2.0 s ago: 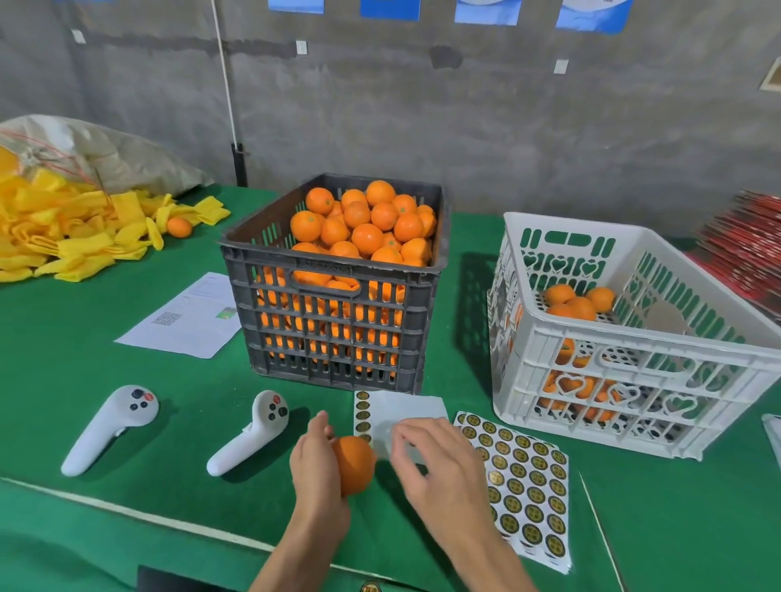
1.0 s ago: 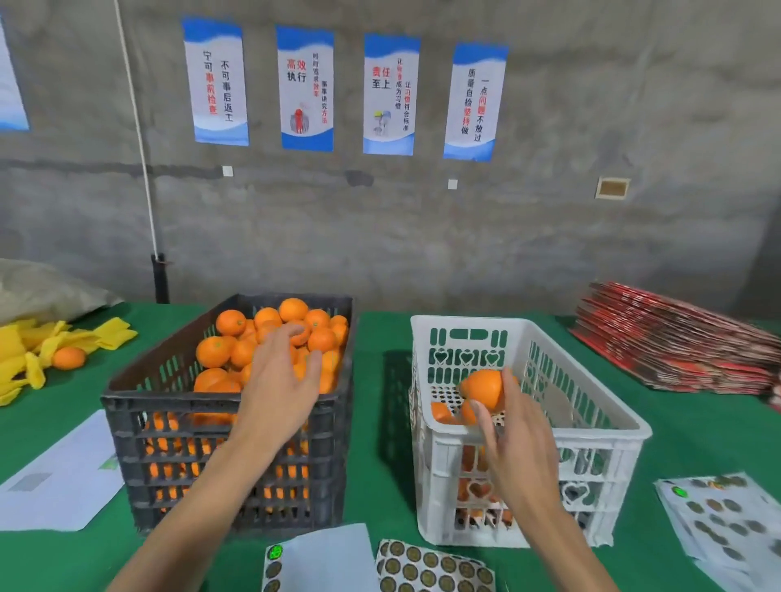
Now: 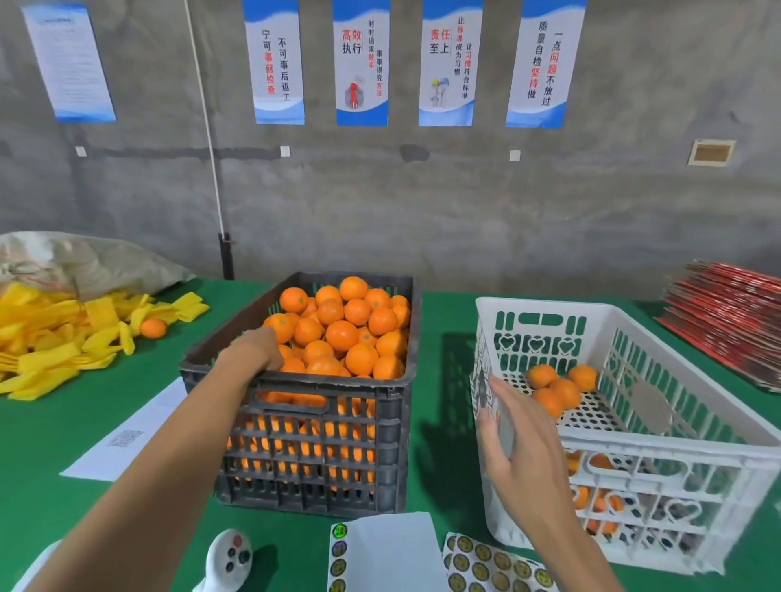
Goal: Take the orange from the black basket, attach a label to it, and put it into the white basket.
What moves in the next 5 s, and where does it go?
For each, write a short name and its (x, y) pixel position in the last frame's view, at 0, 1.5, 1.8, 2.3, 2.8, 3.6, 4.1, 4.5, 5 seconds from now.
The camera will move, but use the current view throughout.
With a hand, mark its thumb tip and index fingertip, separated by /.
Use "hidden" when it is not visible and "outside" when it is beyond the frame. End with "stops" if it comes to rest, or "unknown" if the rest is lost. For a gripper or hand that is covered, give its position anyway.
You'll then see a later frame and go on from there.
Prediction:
orange: hidden outside outside outside outside outside (352, 569) (446, 446) (550, 387)
nearly empty sticker sheet: (384, 555) (382, 561) (383, 559) (414, 553) (406, 541) (413, 549) (421, 552) stops
round sticker: hidden hidden hidden (398, 591) (395, 586) (420, 561) (367, 579) (465, 454) hidden
left hand: (268, 364)/(261, 348) (332, 566)/outside outside outside (392, 557)/(398, 577) (358, 550)/(364, 573) (333, 500)/(356, 543) (415, 377)/(446, 401) (385, 333)/(386, 340)
right hand: (486, 413)/(490, 383) outside/(347, 559) outside/(355, 581) outside/(385, 540) outside/(391, 564) (424, 560)/(421, 564) (365, 572)/(371, 557) (462, 452)/(455, 418) (554, 382)/(560, 355)

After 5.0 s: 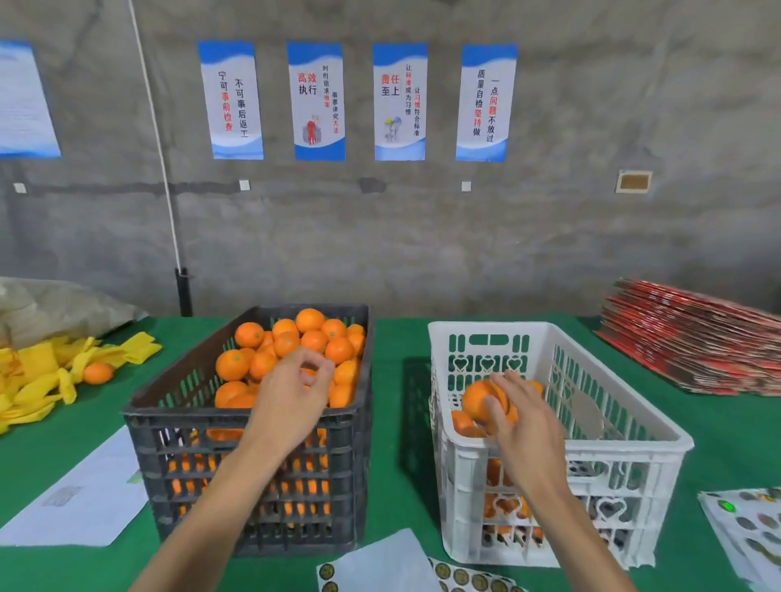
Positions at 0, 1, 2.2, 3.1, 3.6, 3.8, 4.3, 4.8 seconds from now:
orange: hidden (294, 369) outside outside outside outside outside outside
nearly empty sticker sheet: (378, 568) (378, 568) (388, 589) (365, 576) (364, 581) (366, 582) (368, 587) (361, 589)
left hand: (330, 362)/(331, 369) (306, 383)/(291, 364) outside outside outside outside outside (303, 578)/outside
right hand: (487, 397)/(492, 372) (388, 415)/(385, 390) outside outside outside outside outside outside

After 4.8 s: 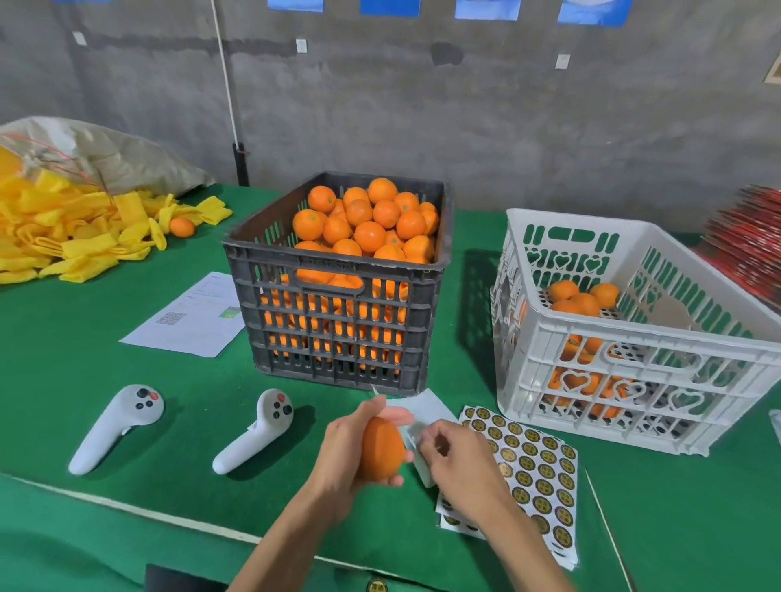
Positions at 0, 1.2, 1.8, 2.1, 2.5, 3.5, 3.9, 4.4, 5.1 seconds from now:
orange: (378, 448) (517, 290) hidden hidden hidden hidden hidden hidden hidden
orange: hidden hidden hidden (411, 263) (424, 228) (350, 416) (348, 418) (350, 419) (362, 400)
nearly empty sticker sheet: (421, 425) (412, 415) (412, 415) (412, 415) (412, 415) (412, 415) (416, 432) (412, 440) (416, 427)
round sticker: hidden hidden hidden hidden hidden hidden (388, 465) (366, 460) (360, 408)
left hand: (387, 399)/(409, 420) (478, 258)/(487, 269) (401, 244)/(406, 228) (411, 275)/(424, 256) (431, 241)/(432, 210) (350, 406)/(352, 418) (344, 403)/(348, 415) (346, 406)/(353, 411) (361, 388)/(388, 406)
right hand: (421, 438)/(418, 452) (503, 314)/(543, 269) (522, 285)/(520, 267) (486, 300)/(483, 281) (477, 290)/(472, 271) (348, 472)/(370, 457) (367, 452)/(373, 471) (366, 461)/(367, 470) (366, 414)/(366, 399)

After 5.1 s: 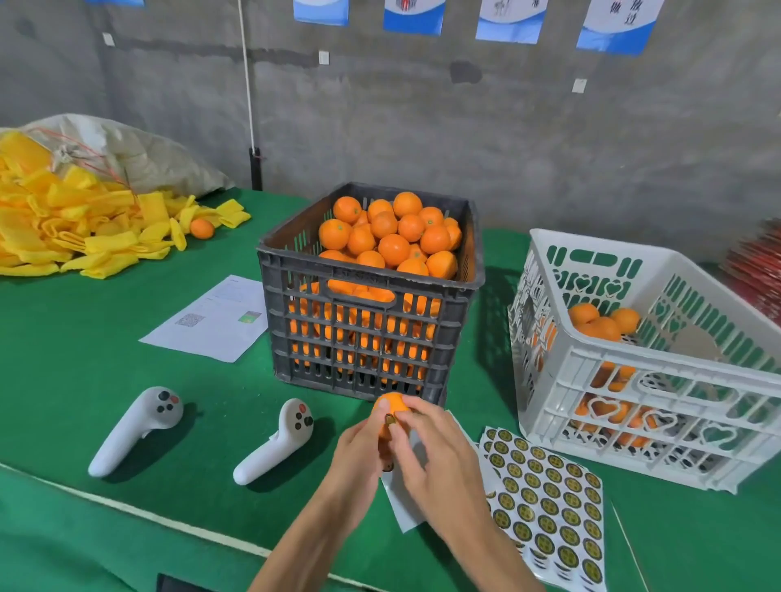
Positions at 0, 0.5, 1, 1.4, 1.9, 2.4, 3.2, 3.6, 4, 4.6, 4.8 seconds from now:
orange: (390, 415) (446, 394) (510, 347) (643, 291) hidden hidden hidden hidden hidden hidden hidden
orange: hidden hidden hidden hidden hidden hidden (377, 207) (363, 354) (355, 417) (357, 423) (363, 425)
round sticker: (390, 424) (490, 365) hidden hidden hidden hidden hidden hidden hidden hidden hidden
left hand: (390, 403)/(415, 422) (445, 372)/(455, 386) (513, 326)/(507, 343) (525, 293)/(525, 308) (368, 224)/(361, 214) (372, 268)/(336, 253) (399, 205)/(377, 187) (381, 341)/(362, 348) (353, 397)/(350, 407) (353, 402)/(353, 408) (356, 407)/(364, 416)
right hand: (397, 431)/(396, 415) (503, 375)/(497, 362) (494, 372)/(524, 321) (624, 306)/(647, 280) (499, 259)/(520, 228) (405, 253)/(415, 234) (416, 219)/(410, 202) (413, 352)/(400, 347) (381, 474)/(389, 463) (373, 478)/(382, 447) (381, 472)/(384, 454)

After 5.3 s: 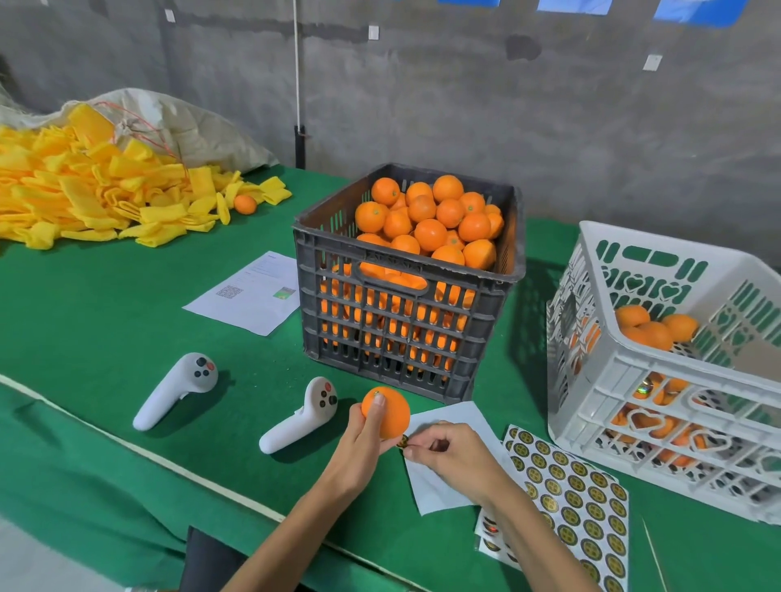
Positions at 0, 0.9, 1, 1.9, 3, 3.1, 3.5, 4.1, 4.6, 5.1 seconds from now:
orange: (384, 413) (384, 391) (394, 374) (687, 350) stops
orange: (371, 216) (371, 216) (371, 216) (371, 216) (389, 183) (399, 175) (402, 309) (381, 394) stops
nearly empty sticker sheet: (454, 454) (505, 444) (505, 444) (505, 444) (505, 444) (505, 444) (505, 444) (456, 461) (450, 460) (448, 464)
round sticker: (403, 443) (406, 388) (417, 366) hidden hidden hidden hidden hidden hidden hidden
left hand: (384, 395)/(384, 401) (388, 374)/(398, 382) (400, 355)/(413, 357) (486, 231)/(486, 239) (397, 199)/(395, 162) (413, 192)/(404, 151) (413, 314)/(404, 286) (377, 378)/(385, 402) (365, 376)/(380, 401) (368, 379)/(374, 400)
right hand: (405, 451)/(405, 448) (397, 420)/(402, 389) (399, 412)/(417, 366) (584, 291)/(593, 248) (452, 208)/(455, 180) (458, 203)/(454, 174) (431, 333)/(425, 304) (391, 445)/(407, 437) (401, 433)/(414, 439) (404, 431)/(405, 435)

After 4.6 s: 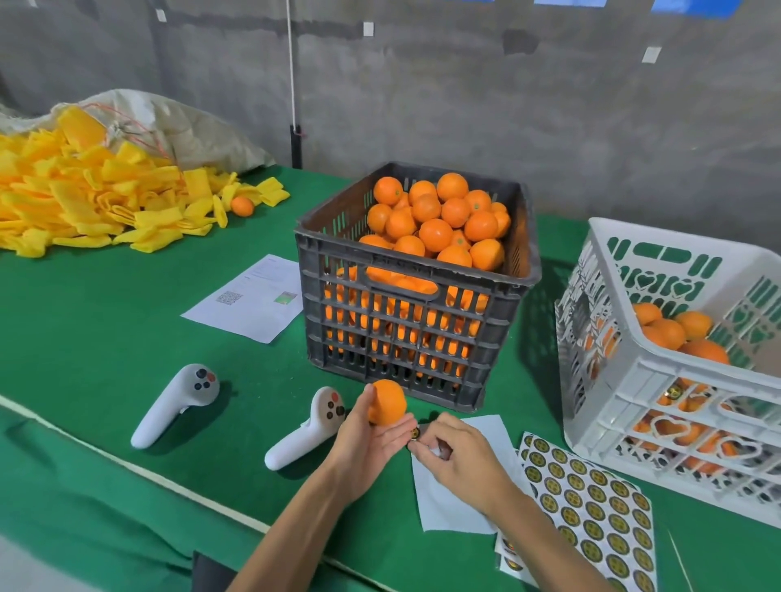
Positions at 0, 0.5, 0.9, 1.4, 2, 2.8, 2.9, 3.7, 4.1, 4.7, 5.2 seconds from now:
orange: (384, 402) (386, 403) (390, 404) (412, 370) (719, 289) hidden hidden hidden hidden hidden hidden
orange: (427, 207) (427, 207) (427, 207) (427, 207) (427, 207) (427, 207) (430, 208) (429, 208) (441, 260) (382, 408) (381, 419)
nearly empty sticker sheet: (466, 474) (464, 478) (475, 465) (475, 465) (475, 465) (475, 465) (475, 465) (475, 465) (475, 465) (475, 465) (452, 482)
round sticker: (414, 439) (414, 436) (430, 406) (430, 355) hidden hidden hidden hidden hidden hidden hidden
left hand: (373, 385)/(388, 409) (376, 388)/(382, 408) (381, 388)/(385, 407) (402, 355)/(441, 369) (645, 291)/(648, 328) (455, 211)/(445, 198) (450, 217)/(438, 198) (477, 207)/(445, 207) (470, 286)/(432, 218) (405, 428)/(378, 395) (398, 453)/(384, 400)
right hand: (413, 444)/(426, 450) (415, 442)/(416, 447) (437, 406)/(434, 420) (402, 406)/(426, 355) (694, 312)/(748, 270) (503, 193)/(500, 170) (490, 191)/(487, 170) (493, 181)/(486, 166) (479, 248)/(473, 229) (422, 436)/(419, 421) (400, 438)/(408, 426)

